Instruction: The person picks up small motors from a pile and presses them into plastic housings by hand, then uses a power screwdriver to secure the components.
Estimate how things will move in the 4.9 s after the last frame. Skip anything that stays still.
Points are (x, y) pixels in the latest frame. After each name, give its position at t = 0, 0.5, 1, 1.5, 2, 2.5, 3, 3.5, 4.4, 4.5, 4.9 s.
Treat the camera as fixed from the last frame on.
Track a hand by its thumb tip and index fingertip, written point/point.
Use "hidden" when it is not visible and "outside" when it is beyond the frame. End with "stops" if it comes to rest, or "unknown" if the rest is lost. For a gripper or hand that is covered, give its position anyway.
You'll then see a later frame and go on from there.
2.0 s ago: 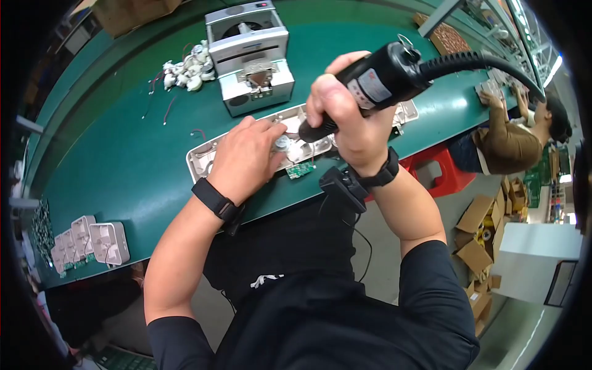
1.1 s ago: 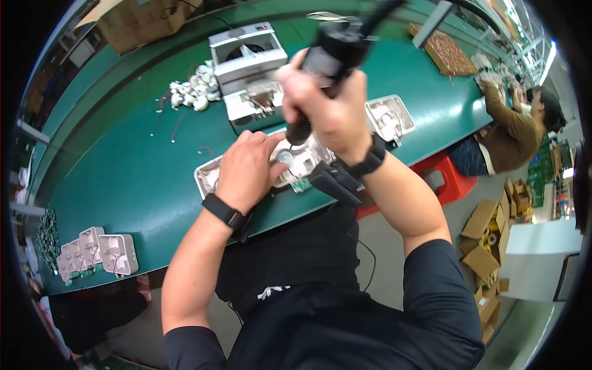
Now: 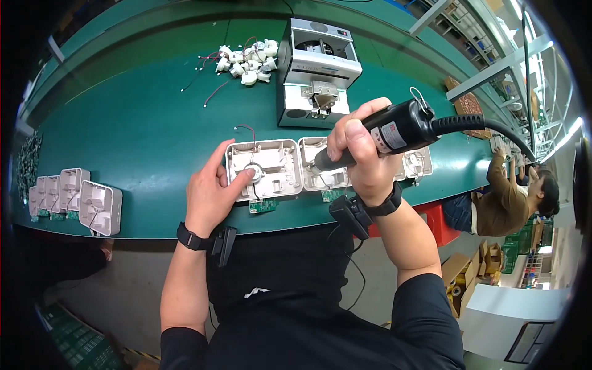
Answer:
black electric screwdriver: (379, 134) (396, 64) (376, 127) (342, 145) (390, 50) (325, 130) (296, 140) (239, 152) (161, 194) (159, 192) (202, 195)
white plastic housing with motor: (264, 169) (274, 171) (280, 170) (280, 172) (283, 170) (280, 170) (279, 173) (295, 163) (370, 167) (403, 164) (435, 141)
white plastic housing with motor: (326, 164) (326, 164) (326, 164) (326, 164) (326, 164) (326, 164) (326, 164) (326, 164) (403, 156) (427, 155) (459, 148)
white plastic housing with motor: (398, 168) (398, 168) (398, 168) (398, 168) (398, 168) (398, 168) (398, 168) (398, 168) (455, 157) (471, 157) (482, 151)
white plastic housing with motor: (416, 162) (416, 162) (416, 162) (416, 162) (416, 162) (416, 162) (416, 162) (416, 162) (459, 154) (467, 155) (477, 156)
left hand: (249, 172)/(232, 143) (262, 175)/(243, 148) (270, 175)/(251, 146) (272, 177)/(253, 147) (277, 179)/(252, 143) (278, 179)/(253, 147) (280, 182)/(253, 151) (259, 221)/(245, 176) (199, 215)/(189, 208) (209, 225)/(205, 206) (250, 229)/(235, 220)
right hand: (344, 124)/(354, 115) (380, 36)/(381, 32) (341, 116)/(348, 101) (297, 142)/(310, 124) (379, 25)/(379, 28) (284, 129)/(298, 98) (250, 150)/(265, 122) (197, 180)/(218, 146) (306, 209)/(304, 200) (338, 205)/(336, 198) (396, 163)/(395, 158)

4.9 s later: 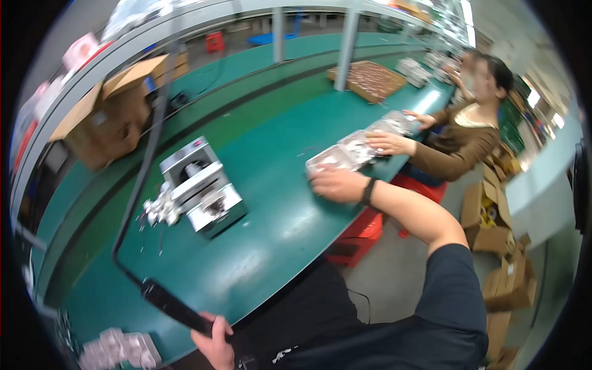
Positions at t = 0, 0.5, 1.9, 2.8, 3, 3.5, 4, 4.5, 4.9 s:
black electric screwdriver: (183, 312) (221, 276) (216, 263) (243, 243) (264, 219) (278, 171) (248, 153) (257, 166) (257, 166)
white plastic housing with motor: (329, 164) (320, 194) hidden hidden hidden hidden hidden hidden hidden
white plastic housing with motor: (359, 148) (339, 181) hidden hidden hidden hidden hidden hidden hidden
white plastic housing with motor: (381, 133) (361, 172) hidden hidden hidden hidden hidden hidden hidden
white plastic housing with circuit board: (141, 351) (141, 351) (141, 351) (202, 274) (235, 248) (266, 224) (273, 222) stops
white plastic housing with circuit board: (113, 346) (113, 346) (113, 346) (171, 291) (198, 268) (226, 246) (231, 245) stops
white plastic housing with circuit board: (95, 353) (95, 353) (105, 337) (151, 310) (173, 292) (195, 273) stops
white plastic housing with circuit board: (102, 347) (102, 347) (95, 343) (126, 320) (144, 308) (161, 292) (165, 294) stops
pile of small white motors: (162, 208) (162, 208) (162, 208) (162, 208) (162, 208) (162, 208) (162, 208) (162, 208) (179, 200)
left hand: (219, 318)/(210, 316) (249, 294)/(243, 294) (104, 333)/(98, 337) (140, 308)/(135, 317) (162, 292)/(156, 303) (176, 279)/(174, 286) (165, 303)/(164, 301) (162, 221)/(149, 205) (188, 203)/(180, 176)
right hand: (324, 193)/(320, 190) (253, 274)/(243, 251) (228, 241)/(230, 228) (250, 224)/(255, 214) (262, 203)/(267, 192) (270, 158)/(276, 153) (249, 159)/(252, 138) (292, 152)/(298, 142) (318, 165)/(320, 159)

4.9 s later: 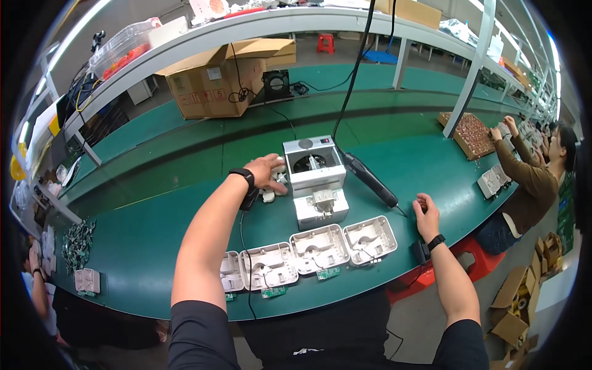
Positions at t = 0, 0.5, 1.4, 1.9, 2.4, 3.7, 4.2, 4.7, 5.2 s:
pile of small white motors: (272, 183) (251, 207) (254, 213) stops
small white motor with wires: hidden hidden (278, 199) (267, 190) (245, 161) (252, 292) (275, 316) (267, 332) (267, 338)
small white motor with wires: hidden hidden hidden hidden (231, 149) (239, 291) (278, 333) (270, 346) (269, 352)
left hand: (280, 191)/(281, 161) (247, 199)/(248, 185) (280, 208)/(275, 190) (266, 201)/(269, 184) (245, 147)/(244, 147) (221, 278)/(232, 275) (262, 304)/(277, 306) (255, 319)/(268, 329) (256, 323)/(270, 336)
right hand: (416, 202)/(419, 197) (418, 202)/(420, 196) (417, 202)/(419, 196) (419, 202)/(420, 196) (419, 202)/(421, 196) (271, 301)/(265, 292) (244, 228)/(242, 223) (226, 214)/(226, 208) (229, 213)/(229, 208)

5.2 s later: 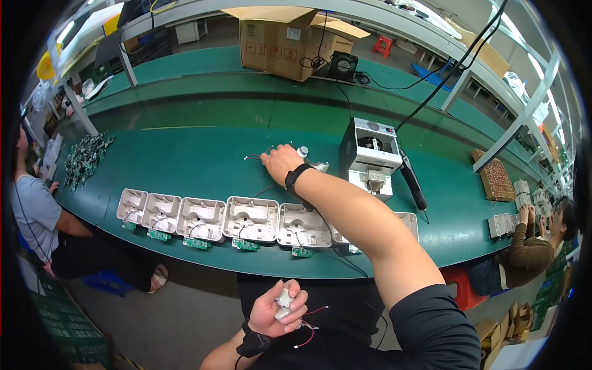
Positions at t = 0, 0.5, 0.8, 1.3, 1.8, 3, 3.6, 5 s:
small white motor with wires: hidden (279, 150) (299, 121) (338, 172) (378, 269) (359, 282) (356, 289) (395, 230)
small white motor with wires: hidden hidden (294, 135) (323, 174) (343, 296) (348, 301) (346, 306) (350, 296)
small white motor with wires: (285, 298) (287, 298) (289, 294) (308, 264) (334, 286) (340, 287) stops
small white motor with wires: (283, 314) (286, 313) (287, 309) (307, 284) (322, 298) (332, 300) stops
left hand: (277, 280)/(290, 296) (281, 280)/(292, 296) (282, 276)/(294, 291) (298, 244)/(319, 242) (330, 275)/(349, 272) (345, 284)/(355, 281) (346, 289)/(357, 284) (340, 292)/(350, 282)
right hand: (267, 165)/(268, 161) (278, 162)/(276, 148) (288, 130)/(295, 117) (328, 191)/(319, 165) (375, 278)/(377, 263) (365, 291)/(370, 287) (363, 286)/(366, 279) (396, 237)/(398, 225)

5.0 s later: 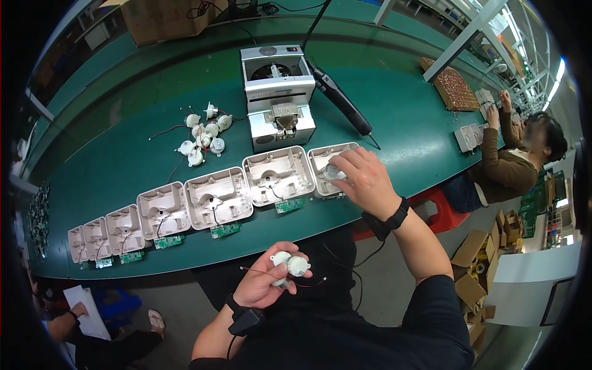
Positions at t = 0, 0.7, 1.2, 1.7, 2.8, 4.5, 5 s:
small white motor with wires: (298, 266) (287, 252) (281, 255) (282, 258) (270, 194) (269, 180) (269, 180)
small white motor with wires: (281, 260) (270, 250) (263, 252) (257, 260) (255, 259) (283, 268) (282, 266)
small white motor with wires: (278, 280) (277, 272) (267, 274) (267, 277) (262, 280) (275, 290) (272, 289)
left hand: (284, 264)/(294, 248) (276, 250)/(281, 236) (269, 256)/(277, 242) (279, 264)/(279, 256) (269, 254)/(269, 256) (288, 275)/(295, 264) (288, 271)/(295, 263)
right hand: (339, 178)/(336, 163) (292, 262)/(282, 242) (289, 266)/(273, 244) (289, 267)/(274, 254) (284, 202)/(270, 187) (335, 175)/(331, 158) (327, 174)/(321, 156)

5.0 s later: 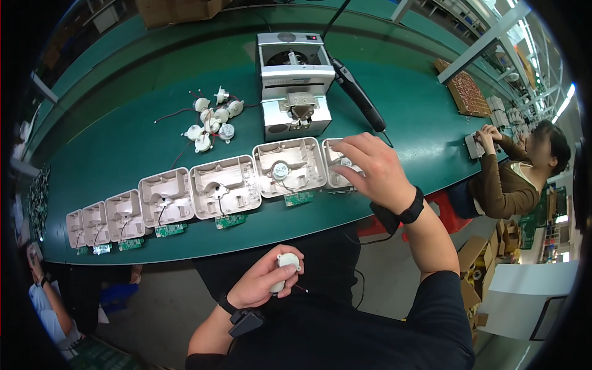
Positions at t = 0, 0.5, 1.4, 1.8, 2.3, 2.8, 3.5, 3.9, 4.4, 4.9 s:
small white motor with wires: (289, 262) (270, 259) (259, 244) (263, 251) (234, 252) (214, 196) stops
small white motor with wires: (277, 285) (260, 284) (254, 275) (249, 278) (234, 283) (231, 275) (224, 269) (248, 256) (258, 233) (241, 252)
left hand: (294, 267)/(301, 259) (274, 264)/(286, 253) (249, 243)/(270, 232) (248, 246)/(266, 236) (227, 254)/(245, 248) (222, 273)/(231, 261) (219, 274)/(227, 253) (245, 267)/(248, 248) (201, 289)/(186, 270) (253, 267)/(227, 245)
right hand: (340, 169)/(337, 150) (299, 183)/(287, 170) (274, 253)/(256, 232) (274, 262)/(255, 238) (253, 264)/(233, 255) (223, 199)/(213, 187) (256, 192)/(234, 175) (256, 264)/(245, 248) (265, 240)/(263, 229) (249, 256)/(247, 248)

